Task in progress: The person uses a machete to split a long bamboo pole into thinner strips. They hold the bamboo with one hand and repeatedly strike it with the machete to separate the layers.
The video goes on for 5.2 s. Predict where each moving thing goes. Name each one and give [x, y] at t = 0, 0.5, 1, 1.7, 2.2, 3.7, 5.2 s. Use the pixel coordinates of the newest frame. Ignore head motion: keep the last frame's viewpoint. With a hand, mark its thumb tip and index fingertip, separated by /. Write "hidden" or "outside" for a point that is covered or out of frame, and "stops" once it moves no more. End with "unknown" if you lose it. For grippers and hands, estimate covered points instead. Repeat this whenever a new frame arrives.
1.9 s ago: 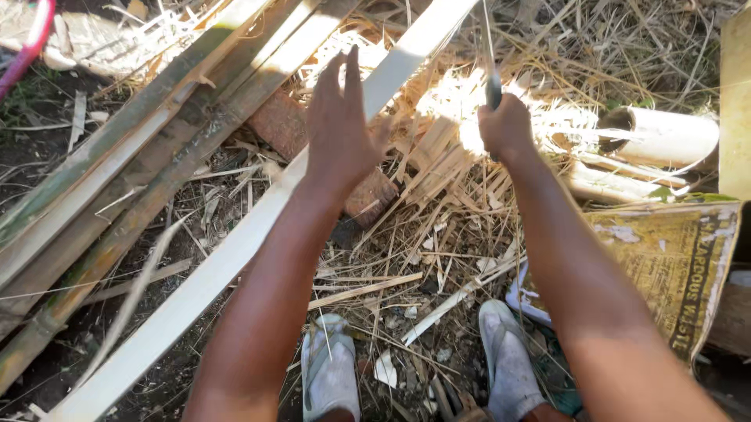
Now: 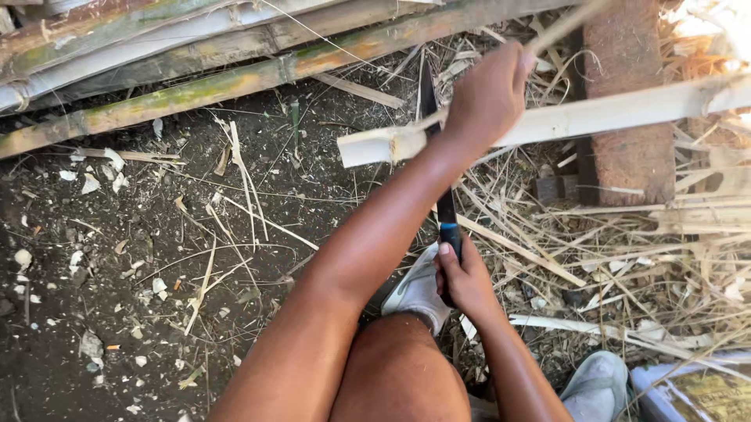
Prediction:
machete with black and blue handle: [439, 170] [397, 154] [314, 224] [408, 195] [421, 174] [465, 147] [480, 133]
pale split bamboo slat: [563, 120] [549, 148] [560, 148] [590, 167] [615, 154] [550, 132] [538, 134]
left hand: [532, 66]/[512, 66] [559, 143]/[549, 144] [617, 154]/[606, 162] [540, 193]/[541, 162] [551, 160]/[560, 150] [650, 125]/[619, 103] [631, 126]/[629, 108]
right hand: [446, 245]/[445, 242] [399, 250]/[404, 242] [414, 240]/[412, 244] [440, 271]/[448, 263] [452, 262]/[459, 253] [468, 235]/[459, 236] [434, 201]/[427, 210]

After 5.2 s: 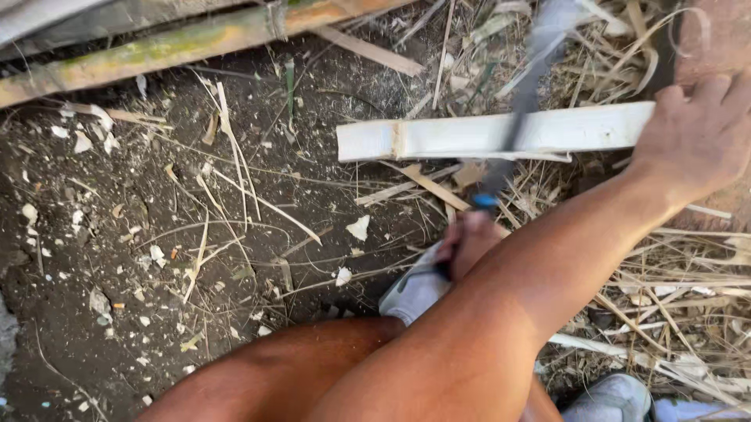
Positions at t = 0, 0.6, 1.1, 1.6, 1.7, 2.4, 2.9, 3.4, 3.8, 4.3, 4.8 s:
machete with black and blue handle: [516, 129] [426, 135] [548, 144] [409, 145] [426, 152] [596, 143] [585, 145] [406, 134] [428, 150] [367, 170] [607, 147]
pale split bamboo slat: [598, 127] [595, 126] [582, 125] [589, 128] [583, 130] [581, 127] [564, 131] [585, 115] [594, 132] [583, 131] [584, 136]
left hand: [739, 130]/[742, 102] outside/[748, 101] [736, 140]/[735, 113] [747, 132]/[745, 105] [746, 131]/[747, 105] [750, 108]/[750, 106] [729, 114]/[740, 102] outside outside outside outside
right hand: [450, 209]/[442, 218] [435, 211]/[427, 218] [475, 227]/[468, 237] [397, 225]/[395, 232] [410, 231]/[405, 237] [507, 212]/[501, 227] [511, 210]/[496, 224] [422, 222]/[418, 228] [434, 211]/[430, 225] [387, 256]/[392, 260] [519, 245]/[508, 254]

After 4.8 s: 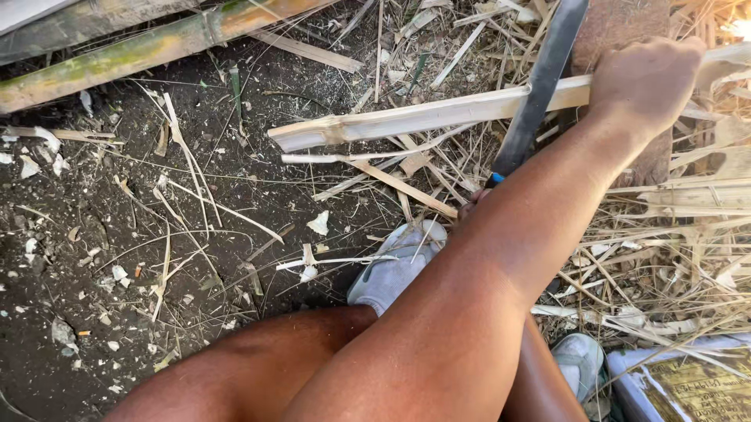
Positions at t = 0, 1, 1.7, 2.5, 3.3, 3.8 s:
machete with black and blue handle: [534, 105] [338, 112] [582, 102] [321, 143] [394, 134] [378, 163]
pale split bamboo slat: [522, 101] [520, 88] [529, 104] [526, 103] [527, 84] [533, 126]
left hand: [677, 60]/[678, 66] [688, 55]/[675, 82] [690, 63]/[691, 51] [679, 63]/[670, 60] [690, 56]/[682, 25] [653, 101]/[658, 70]
right hand: [465, 209]/[457, 220] [370, 208]/[367, 213] [440, 210]/[434, 217] [339, 229]/[341, 238] [408, 243]/[406, 251] [400, 248]/[401, 259]

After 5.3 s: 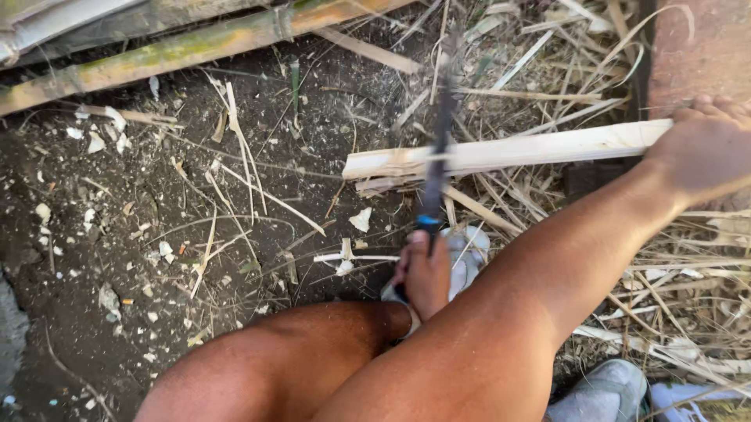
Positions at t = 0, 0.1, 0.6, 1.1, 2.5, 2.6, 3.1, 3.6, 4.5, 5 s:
machete with black and blue handle: [438, 158] [353, 190] [629, 89] [607, 92] [333, 185] [285, 214] [432, 155] [405, 131] [364, 174] [407, 156]
pale split bamboo slat: [587, 143] [589, 137] [581, 109] [578, 110] [565, 123] [569, 118] [569, 113] [566, 123] [557, 146] [557, 130]
left hand: [728, 127]/[723, 104] [724, 123]/[715, 109] outside outside [729, 94]/[728, 82] stops
right hand: [403, 237]/[399, 243] [369, 244]/[371, 247] [491, 214]/[481, 228] [485, 212]/[478, 226] [369, 233]/[374, 242] [330, 253]/[341, 255] [410, 209]/[412, 219] [421, 210]/[421, 224] [407, 252]/[412, 253] [419, 236]/[419, 240]

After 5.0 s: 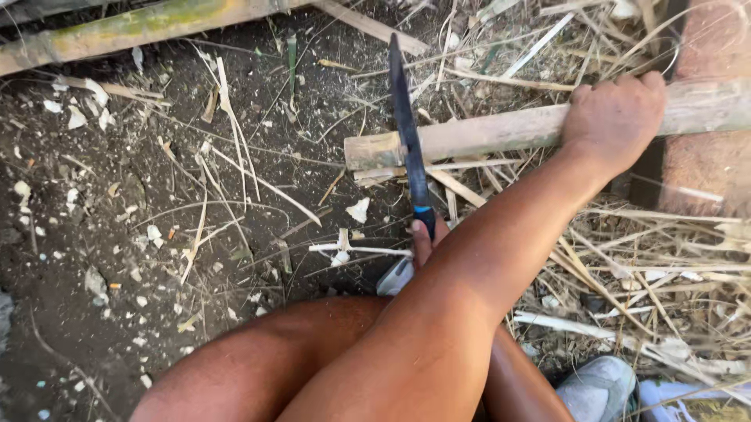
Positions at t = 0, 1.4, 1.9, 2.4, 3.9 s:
machete with black and blue handle: [411, 147] [301, 221] [548, 244] [674, 339] outside
pale split bamboo slat: [563, 124] [579, 124] [650, 191] outside [650, 228]
left hand: [646, 100]/[636, 101] [642, 132]/[648, 115] [646, 142]/[661, 84] [439, 226]/[426, 199] [410, 227]/[396, 202]
right hand: [421, 229]/[420, 232] [357, 247]/[370, 247] [566, 335]/[577, 339] [598, 399]/[600, 397] [679, 323]/[692, 348]

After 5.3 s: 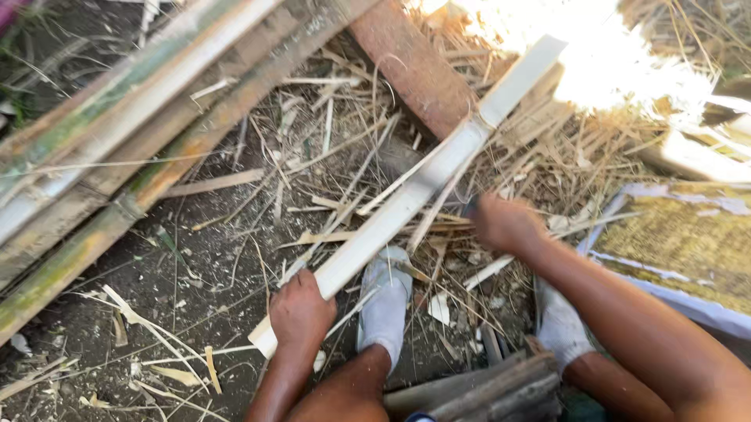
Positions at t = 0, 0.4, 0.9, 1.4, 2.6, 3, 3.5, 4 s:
machete with black and blue handle: [434, 188] [420, 208] [504, 86] [532, 80] [435, 180] [487, 151] [449, 186] [371, 258]
pale split bamboo slat: [422, 184] [426, 190] [417, 180] [407, 180] [455, 146] [452, 149] [448, 151] [434, 145]
left hand: [320, 290]/[306, 281] [318, 302]/[306, 294] [301, 306]/[287, 298] [285, 317]/[268, 308] [340, 283]/[321, 275] [334, 287]/[320, 274] [315, 299]/[302, 286] [327, 293]/[319, 284]
right hand: [478, 200]/[499, 205] [479, 207]/[498, 203] [529, 140]/[550, 150] [581, 113]/[599, 124] [463, 239]/[483, 241] [508, 191]/[522, 196] [538, 179]/[546, 185] [455, 266]/[474, 261]

